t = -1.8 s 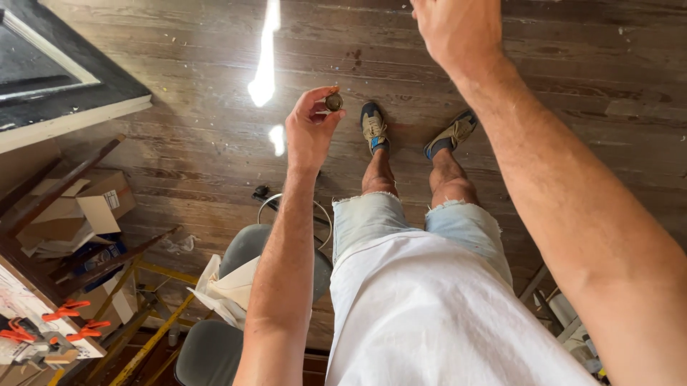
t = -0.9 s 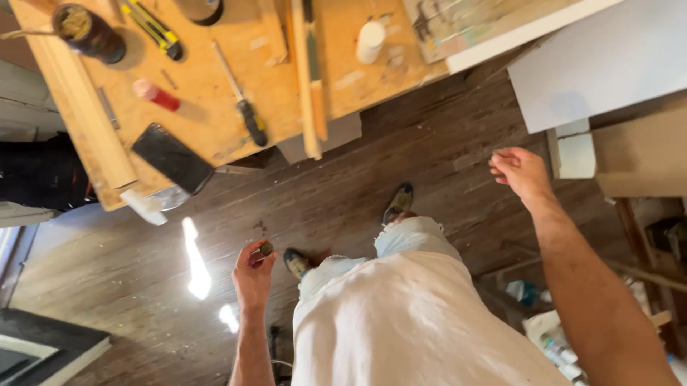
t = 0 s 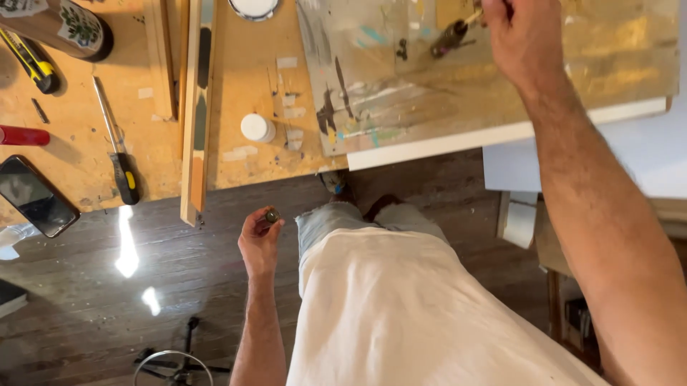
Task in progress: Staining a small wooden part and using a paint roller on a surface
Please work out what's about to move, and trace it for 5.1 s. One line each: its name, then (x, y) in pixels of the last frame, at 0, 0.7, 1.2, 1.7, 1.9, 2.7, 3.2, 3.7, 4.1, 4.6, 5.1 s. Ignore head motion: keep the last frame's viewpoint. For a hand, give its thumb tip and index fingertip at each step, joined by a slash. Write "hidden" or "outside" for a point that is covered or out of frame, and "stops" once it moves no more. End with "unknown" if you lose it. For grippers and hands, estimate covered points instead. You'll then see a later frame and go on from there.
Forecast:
small round bottle cap: (269, 218) (347, 178) (384, 101) (414, 53) (418, 52) hidden hidden hidden hidden hidden hidden
small bottle of brown paint: (448, 40) (448, 40) (448, 40) (448, 40) (448, 40) (465, 31) (463, 30) (457, 23) (480, 6) outside outside
thin wooden stir stick: hidden outside outside outside outside outside (604, 21) (576, 29) (507, 4) (539, 45) (513, 1)
left hand: (280, 219)/(269, 209) (358, 181)/(340, 171) (397, 108)/(384, 89) (415, 67)/(416, 37) (425, 70)/(423, 29) (465, 57)/(465, 21) (467, 55)/(463, 16) (464, 47)/(454, 11) (486, 32)/outside (485, 23)/outside (499, 25)/outside

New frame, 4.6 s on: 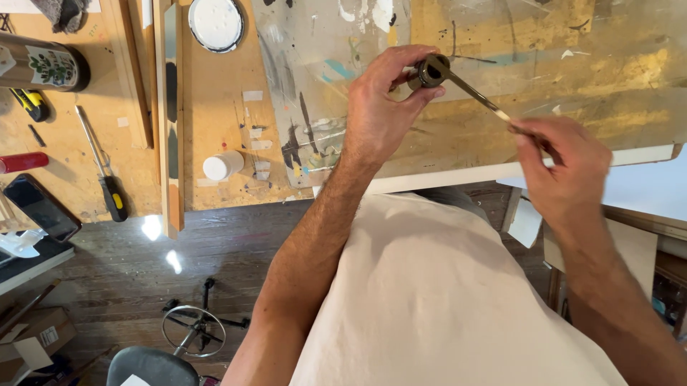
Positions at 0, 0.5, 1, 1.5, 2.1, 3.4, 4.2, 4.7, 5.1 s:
small bottle of brown paint: (428, 73) (446, 77) (439, 79) (443, 84) (447, 85) (442, 87) (441, 92) stops
thin wooden stir stick: (501, 114) (469, 74) (525, 123) (474, 93) (469, 86) (524, 131) (524, 136) (484, 109) (521, 130)
left hand: (442, 89)/(434, 54) (456, 94)/(445, 57) (451, 96)/(443, 59) (455, 99)/(448, 65) (458, 100)/(446, 68) (453, 105)/(446, 66) (451, 108)/(444, 72) (455, 109)/(450, 79) (452, 109)/(443, 73)
right hand: (518, 131)/(516, 121) (490, 97)/(491, 83) (539, 143)/(542, 133) (495, 114)/(494, 106) (490, 108)/(489, 99) (541, 145)/(543, 139) (538, 149)/(543, 142) (500, 122)/(505, 112) (530, 142)/(536, 135)

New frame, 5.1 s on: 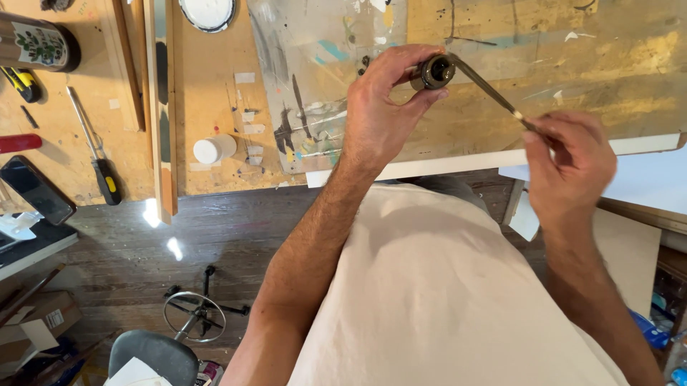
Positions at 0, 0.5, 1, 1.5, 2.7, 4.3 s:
small bottle of brown paint: (433, 73) (429, 70) (433, 75) (427, 73) (413, 74) (420, 63)
thin wooden stir stick: (517, 115) (517, 120) (475, 91) (515, 129) (521, 124) (554, 57)
left hand: (445, 92)/(436, 52) (443, 89)/(434, 48) (447, 92)/(442, 56) (440, 92)/(432, 53) (432, 92)/(418, 52) (428, 82)/(417, 42)
right hand: (527, 128)/(533, 121) (527, 131)/(530, 124) (498, 108)/(497, 96) (523, 147)/(526, 135) (536, 132)/(530, 124) (567, 72)/(569, 57)

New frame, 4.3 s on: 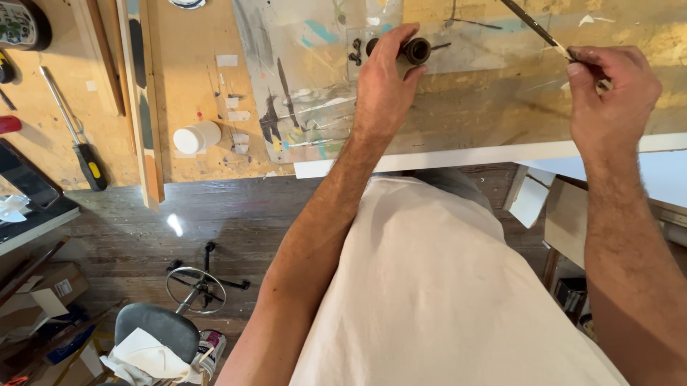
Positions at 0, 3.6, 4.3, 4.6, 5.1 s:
small round bottle cap: (372, 47) (364, 75) (425, 99) (427, 102) (458, 65)
thin wooden stir stick: (559, 48) (360, 13) stops
left hand: (424, 70)/(412, 27) (372, 89)/(358, 55) (423, 120)/(427, 78) (425, 120)/(429, 79) (401, 87)/(387, 39)
right hand: (573, 65)/(577, 48) (492, 26)/(491, 11) (442, 101)/(433, 91) (445, 105)/(435, 93) (469, 71)/(460, 52)

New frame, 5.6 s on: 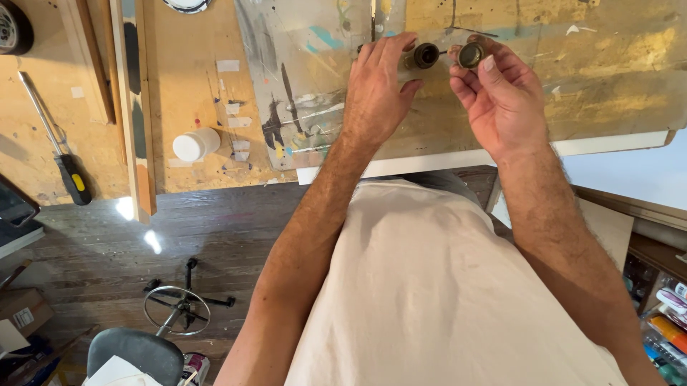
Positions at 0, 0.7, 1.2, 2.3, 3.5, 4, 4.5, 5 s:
small round bottle cap: (470, 55) (470, 52) (467, 40) (468, 51) (474, 63) (470, 60) (478, 66) (469, 65)
small bottle of brown paint: (421, 57) (421, 57) (430, 58) (446, 56) (446, 69) (443, 66) (452, 68) (448, 69)
left hand: (418, 86)/(411, 38) (421, 83)/(409, 36) (434, 72)/(429, 39) (464, 63)/(455, 30) (465, 83)/(459, 42) (458, 77)/(458, 43) (460, 82)/(463, 44) (458, 87)/(460, 48)
right hand: (482, 60)/(475, 45) (477, 61)/(481, 41) (475, 47)/(480, 27) (460, 55)/(475, 35) (468, 97)/(483, 42) (447, 91)/(481, 35) (452, 83)/(471, 39) (438, 85)/(464, 43)

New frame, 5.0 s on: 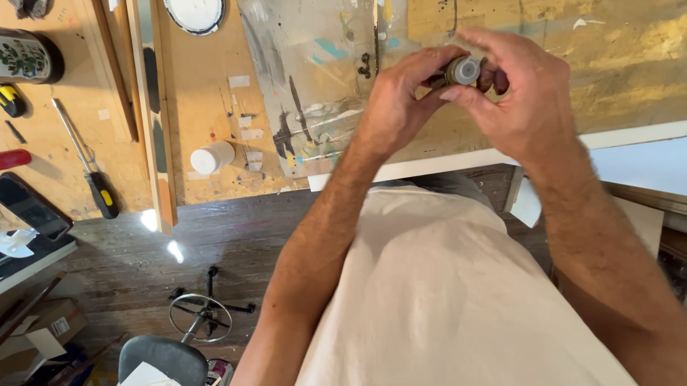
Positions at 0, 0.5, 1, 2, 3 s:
small round bottle cap: (465, 71) (454, 53) (455, 65) (185, 264) outside
small bottle of brown paint: (445, 75) (444, 66) (448, 78) (199, 285) outside
left hand: (457, 92)/(456, 54) (457, 87)/(457, 41) (459, 92)/(448, 51) (121, 324)/(143, 270) (71, 348)/(70, 351)
right hand: (435, 91)/(459, 50) (441, 115)/(468, 35) (431, 109)/(461, 32) (220, 307)/(165, 253) outside

